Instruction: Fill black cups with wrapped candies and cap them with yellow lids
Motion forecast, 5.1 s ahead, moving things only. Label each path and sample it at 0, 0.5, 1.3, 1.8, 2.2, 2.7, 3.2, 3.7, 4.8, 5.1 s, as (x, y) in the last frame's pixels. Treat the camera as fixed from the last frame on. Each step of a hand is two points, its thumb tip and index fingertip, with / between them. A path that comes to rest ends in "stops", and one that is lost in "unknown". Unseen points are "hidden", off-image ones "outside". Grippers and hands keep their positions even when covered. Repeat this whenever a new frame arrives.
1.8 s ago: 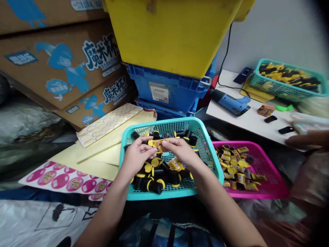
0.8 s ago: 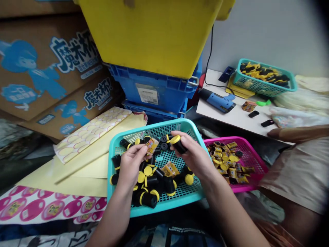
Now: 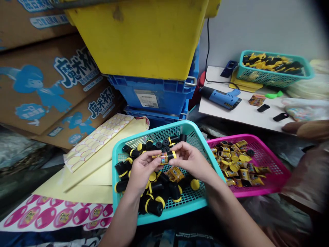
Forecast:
orange printed label sleeve: (161, 158) (158, 163) (162, 170) (165, 175) (183, 175) hidden hidden hidden hidden hidden
black cup with yellow lid: (169, 156) (165, 162) (169, 170) (172, 175) (190, 176) hidden hidden hidden hidden hidden
stack of orange label sleeves: (175, 174) (175, 174) (175, 174) (174, 176) (173, 176) (172, 178) (172, 171) (159, 175) (169, 173) (169, 173)
orange printed label sleeve: hidden hidden hidden hidden hidden hidden hidden (162, 160) (154, 153) (154, 159)
left hand: (160, 158)/(160, 153) (170, 166)/(166, 156) (160, 163)/(162, 147) (179, 181)/(175, 168) (173, 180)/(169, 156) (163, 159)/(165, 157) (151, 157)/(153, 156) (159, 164)/(156, 156) (156, 155)/(150, 147) (156, 161)/(146, 145)
right hand: (168, 163)/(172, 153) (169, 157)/(161, 158) unknown

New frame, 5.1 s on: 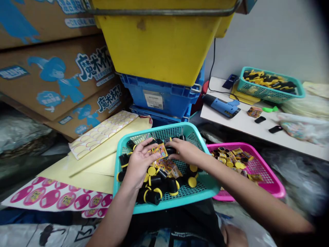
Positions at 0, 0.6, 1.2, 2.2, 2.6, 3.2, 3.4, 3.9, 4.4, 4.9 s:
orange printed label sleeve: (159, 152) (162, 153) (162, 153) (205, 157) (171, 163) (179, 160) (181, 160) (228, 153) hidden hidden
black cup with yellow lid: (171, 150) (176, 148) (172, 152) (211, 158) (177, 164) (183, 159) (185, 160) (235, 153) hidden hidden
left hand: (162, 153)/(152, 139) (159, 150)/(160, 147) (165, 154)/(165, 147) (167, 156)/(167, 142) (177, 165)/(176, 157) (173, 160)/(178, 152) (174, 160)/(175, 153) (164, 153)/(165, 150) (158, 155)/(161, 152) (158, 157)/(157, 142)
right hand: (170, 157)/(168, 149) (181, 152)/(179, 144) (174, 160)/(173, 149) (192, 168)/(191, 149) (181, 160)/(172, 156) (182, 170)/(180, 153) (185, 170)/(182, 154) (225, 157)/(230, 142) (170, 152)/(166, 149) (169, 144)/(165, 139)

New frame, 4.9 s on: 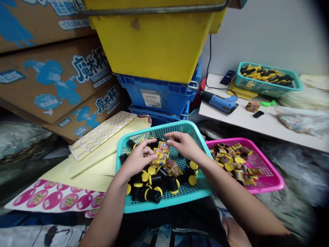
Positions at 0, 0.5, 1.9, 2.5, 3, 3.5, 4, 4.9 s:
orange printed label sleeve: (163, 149) (164, 149) (156, 147) (158, 150) (157, 153) (161, 151) (163, 150) (160, 145)
black cup with yellow lid: hidden hidden (179, 140) (167, 145) (164, 151) (165, 148) (165, 146) (163, 142)
left hand: (158, 155)/(157, 141) (168, 150)/(159, 134) (153, 145)/(153, 145) (155, 146)/(158, 144) (167, 155)/(162, 146) (157, 146)/(162, 143) (163, 153)/(160, 142) (161, 151)/(159, 141)
right hand: (167, 142)/(164, 137) (165, 141)/(165, 144) (180, 148)/(176, 138) (167, 151)/(168, 142) (168, 147)/(160, 147) (168, 153)/(164, 140) (169, 149)/(168, 139) (174, 138)/(166, 131)

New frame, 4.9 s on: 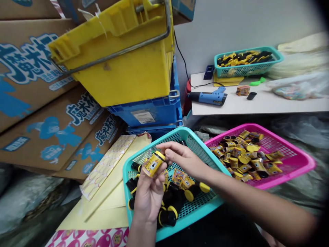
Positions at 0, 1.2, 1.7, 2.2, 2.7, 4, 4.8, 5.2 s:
orange printed label sleeve: (153, 165) (158, 180) (163, 177) (214, 152) hidden hidden hidden hidden
black cup with yellow lid: (156, 161) (162, 178) (166, 175) (219, 150) hidden hidden hidden hidden
orange printed label sleeve: hidden hidden hidden (165, 179) (162, 173) (164, 164) (162, 167) (160, 168)
black cup with yellow lid: hidden hidden hidden hidden (193, 160) (178, 161) (172, 160) (168, 164)
left hand: (156, 171)/(153, 161) (171, 184)/(164, 169) (159, 174)/(159, 167) (160, 168)/(160, 155) (161, 171)/(162, 169) (162, 166)/(155, 158) (156, 165)/(157, 160) (166, 170)/(161, 160)
right hand: (164, 154)/(156, 149) (165, 177)/(159, 173) (167, 191)/(160, 167) (216, 160)/(209, 144) (201, 169)/(198, 170) (166, 168)/(174, 173) (176, 160)/(172, 153) (172, 171)/(170, 155)

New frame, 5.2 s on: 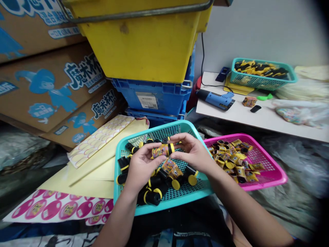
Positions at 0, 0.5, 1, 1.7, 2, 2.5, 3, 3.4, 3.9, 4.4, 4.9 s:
orange printed label sleeve: (160, 152) (161, 157) (161, 159) (163, 163) (199, 145) hidden hidden hidden hidden hidden hidden
black cup with yellow lid: (168, 150) (168, 156) (167, 157) (169, 162) (204, 146) hidden hidden hidden hidden hidden hidden
orange printed label sleeve: hidden hidden hidden hidden (152, 162) (152, 162) (151, 161) (156, 163) (165, 148) (166, 149) (159, 148)
black cup with yellow lid: hidden hidden hidden hidden hidden (181, 153) (184, 142) (186, 150) (182, 151) (180, 152) (183, 141)
left hand: (165, 155)/(161, 145) (173, 161)/(169, 150) (172, 165)/(167, 152) (174, 166)/(171, 156) (169, 165)/(167, 145) (152, 155)/(153, 152) (149, 158)/(147, 159) (153, 158)/(155, 159) (158, 155)/(157, 148) (168, 153)/(159, 141) (154, 151)/(154, 147)
right hand: (171, 157)/(172, 142) (175, 155)/(165, 148) (172, 157)/(167, 148) (172, 159)/(168, 152) (205, 152)/(205, 142) (180, 159)/(178, 154) (186, 139)/(177, 136) (179, 145)/(178, 146) (169, 150)/(172, 154) (168, 150)/(170, 154) (183, 138)/(178, 132)

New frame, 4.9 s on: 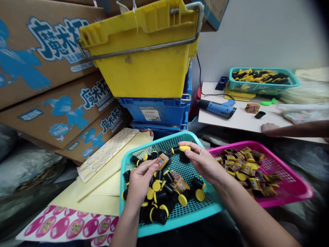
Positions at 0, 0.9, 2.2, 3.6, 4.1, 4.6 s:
orange printed label sleeve: (162, 161) (158, 170) (229, 160) hidden hidden hidden
black cup with yellow lid: (185, 154) (167, 167) (234, 159) hidden hidden hidden
orange printed label sleeve: hidden hidden hidden (165, 160) (165, 169) (159, 163)
left hand: (157, 164)/(158, 160) (166, 171)/(164, 161) (159, 168)/(160, 160) (162, 166)/(158, 164) (167, 166)/(160, 156) (156, 164)/(157, 163)
right hand: (185, 151)/(180, 144) (171, 170)/(167, 161) (217, 159)/(219, 148) (167, 163)/(172, 167) (165, 168)/(169, 171) (196, 186)/(197, 187)

